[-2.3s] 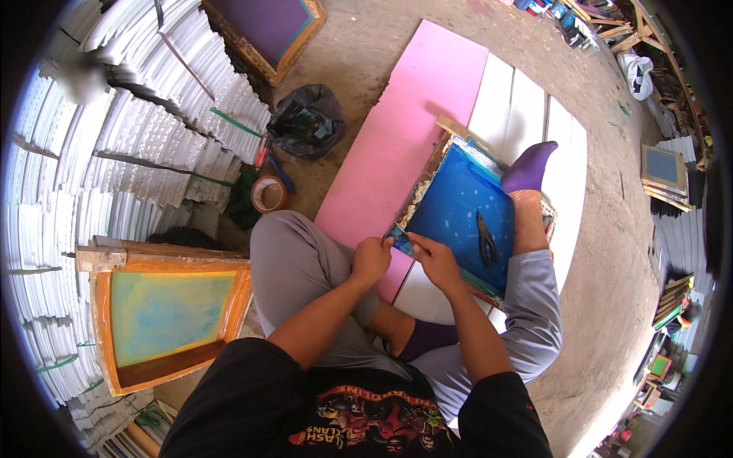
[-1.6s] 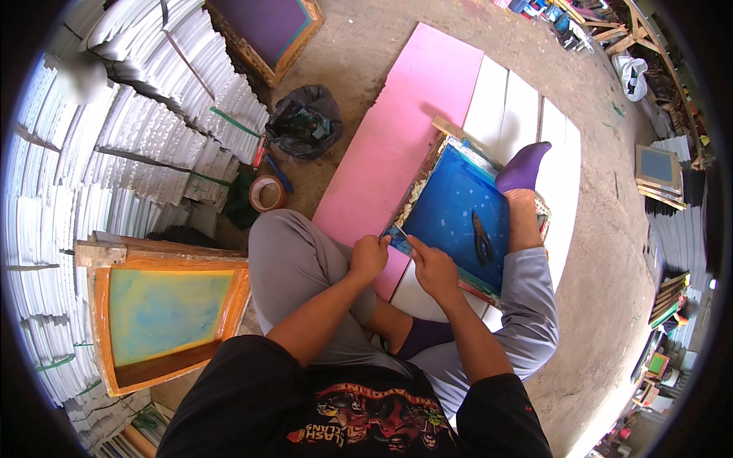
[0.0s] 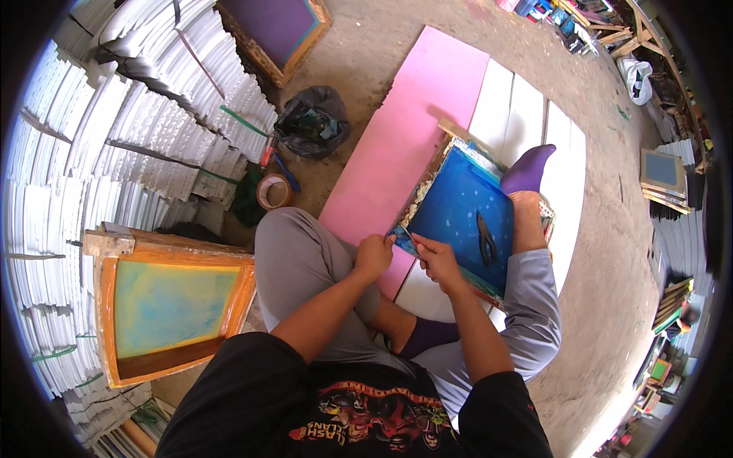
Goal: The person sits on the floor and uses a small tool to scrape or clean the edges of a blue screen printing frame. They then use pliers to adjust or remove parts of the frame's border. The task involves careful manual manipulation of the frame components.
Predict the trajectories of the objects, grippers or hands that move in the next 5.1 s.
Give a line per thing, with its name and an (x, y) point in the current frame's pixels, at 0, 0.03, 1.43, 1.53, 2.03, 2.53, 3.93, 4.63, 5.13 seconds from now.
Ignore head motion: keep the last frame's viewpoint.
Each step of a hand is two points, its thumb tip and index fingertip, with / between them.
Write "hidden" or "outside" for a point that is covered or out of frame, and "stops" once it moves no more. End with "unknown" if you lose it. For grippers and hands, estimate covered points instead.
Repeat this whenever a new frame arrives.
right hand: (418, 247)/(414, 242) (418, 248)/(415, 240) (417, 263)/(414, 246) (417, 263)/(414, 247) (411, 264)/(409, 249) stops

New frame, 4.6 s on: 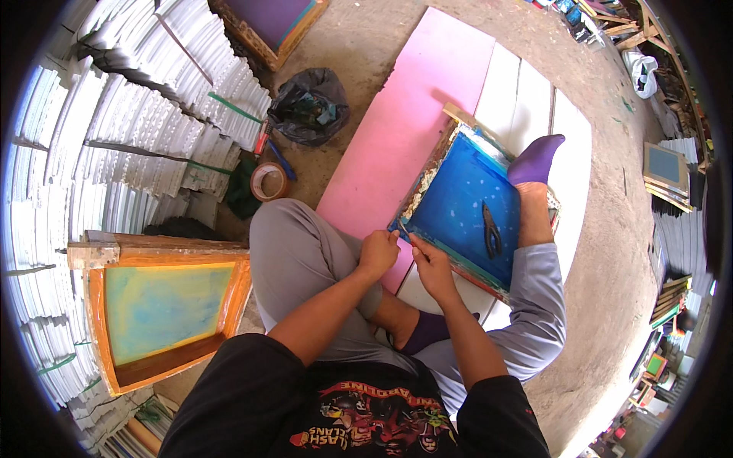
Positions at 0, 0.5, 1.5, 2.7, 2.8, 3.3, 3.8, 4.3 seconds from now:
left hand: (396, 230)/(393, 245) (397, 230)/(394, 245) (399, 239)/(398, 246) (397, 237)/(397, 246) (396, 238)/(396, 245) (400, 246)/(397, 246) (404, 246)/(401, 245) (398, 246)/(399, 243)

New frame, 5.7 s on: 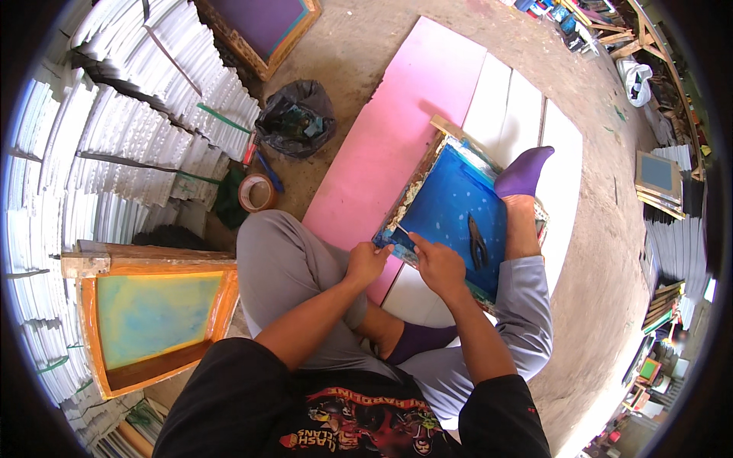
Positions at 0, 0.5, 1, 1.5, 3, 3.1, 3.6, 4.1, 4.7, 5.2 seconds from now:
small metal screwdriver: (408, 234) (402, 240) (395, 246) (393, 247) (390, 242) (392, 243) (392, 243) (390, 242) (403, 240) (403, 242)
left hand: (393, 246)/(380, 261) (391, 248)/(378, 265) (391, 247)/(378, 265) (390, 248)/(378, 264) (402, 257)/(399, 269) (403, 257)/(400, 269) (405, 258)/(399, 273) (404, 258)/(398, 273) (391, 244)/(374, 239) (389, 247)/(376, 238)
right hand: (418, 251)/(413, 235) (413, 259)/(408, 243) (407, 264)/(402, 250) (405, 267)/(400, 252) (411, 259)/(403, 249) (408, 259)/(399, 247) (407, 252)/(396, 244) (406, 246)/(396, 244) (415, 256)/(410, 241) (408, 263)/(407, 248)

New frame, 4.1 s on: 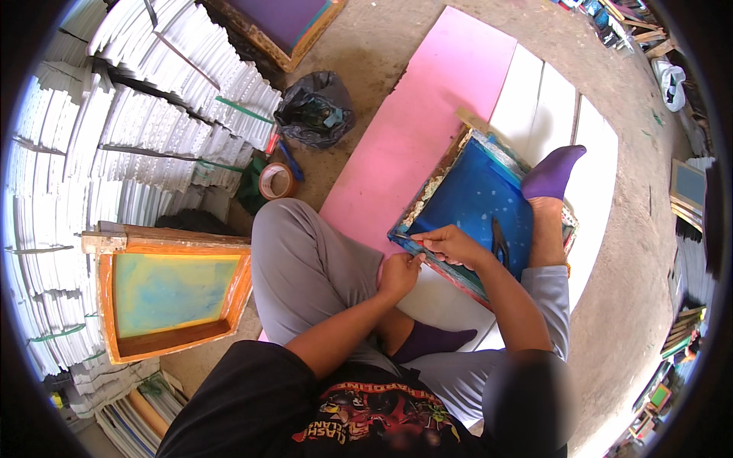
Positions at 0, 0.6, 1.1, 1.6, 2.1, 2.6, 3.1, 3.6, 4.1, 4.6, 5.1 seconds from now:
small metal screwdriver: (409, 237) (421, 236) (422, 239) (419, 238) (419, 238) (418, 240) (417, 237) (416, 238) (418, 241) (425, 234) (427, 232)
left hand: (423, 255)/(416, 270) (409, 240)/(393, 233) stops
right hand: (425, 243)/(415, 240) (433, 254)/(429, 238) (425, 261)/(425, 245) (424, 261)/(425, 244) (422, 262)/(425, 245) (421, 257)/(421, 243) (421, 257)/(424, 242) (418, 260)/(420, 243) (420, 255)/(420, 242) (429, 254)/(430, 239) (435, 253)/(433, 237)

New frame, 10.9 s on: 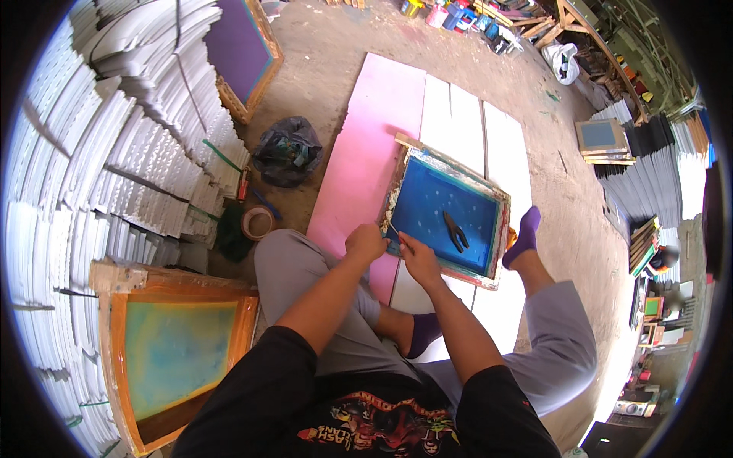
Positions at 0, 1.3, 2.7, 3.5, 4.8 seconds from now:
small metal screwdriver: (397, 234) (400, 227) (401, 229) (403, 221) (401, 218)
left hand: (389, 244)/(374, 239) (373, 235)/(361, 237) (377, 240)/(362, 240) (377, 235)/(361, 237) (378, 229)/(368, 234)
right hand: (402, 246)/(403, 234) (416, 245)/(407, 229) (414, 237)/(404, 230) (418, 235)/(410, 222) (413, 231)/(407, 220)

